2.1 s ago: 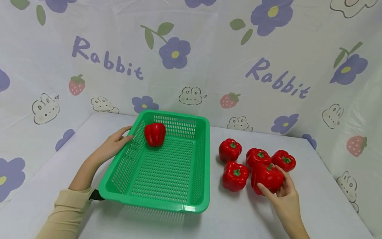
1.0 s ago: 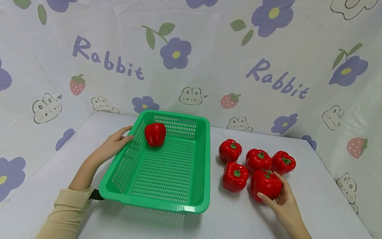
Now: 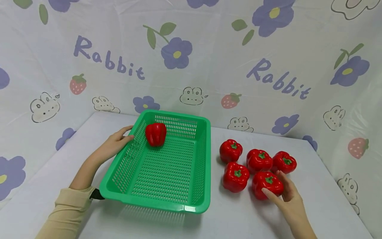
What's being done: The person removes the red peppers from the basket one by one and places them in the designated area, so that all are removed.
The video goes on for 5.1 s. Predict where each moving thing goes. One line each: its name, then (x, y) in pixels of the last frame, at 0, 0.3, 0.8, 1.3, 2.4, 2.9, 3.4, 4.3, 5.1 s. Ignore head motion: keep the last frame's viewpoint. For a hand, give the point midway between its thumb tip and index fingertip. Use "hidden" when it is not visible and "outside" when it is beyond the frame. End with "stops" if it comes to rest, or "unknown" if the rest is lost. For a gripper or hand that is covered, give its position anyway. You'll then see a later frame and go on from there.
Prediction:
right hand: (268, 172) (272, 165) (265, 148) (246, 135) (208, 116) (199, 110) (191, 111) (183, 116) (177, 113)

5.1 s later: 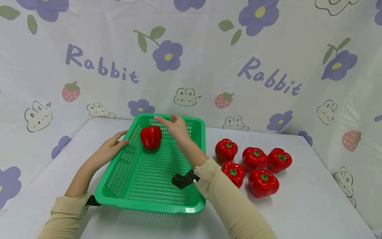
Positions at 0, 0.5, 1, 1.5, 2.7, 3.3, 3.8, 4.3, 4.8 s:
red bell pepper: (151, 137) (151, 137) (151, 137) (151, 138) (150, 138) (152, 138) (148, 130) (148, 123) (166, 124)

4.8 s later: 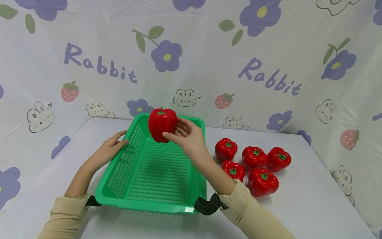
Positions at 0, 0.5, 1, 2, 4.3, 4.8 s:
red bell pepper: (162, 125) (196, 137) (236, 152) (305, 174) (299, 186) (299, 186)
right hand: (175, 124) (208, 138) (242, 152) (306, 173) unknown

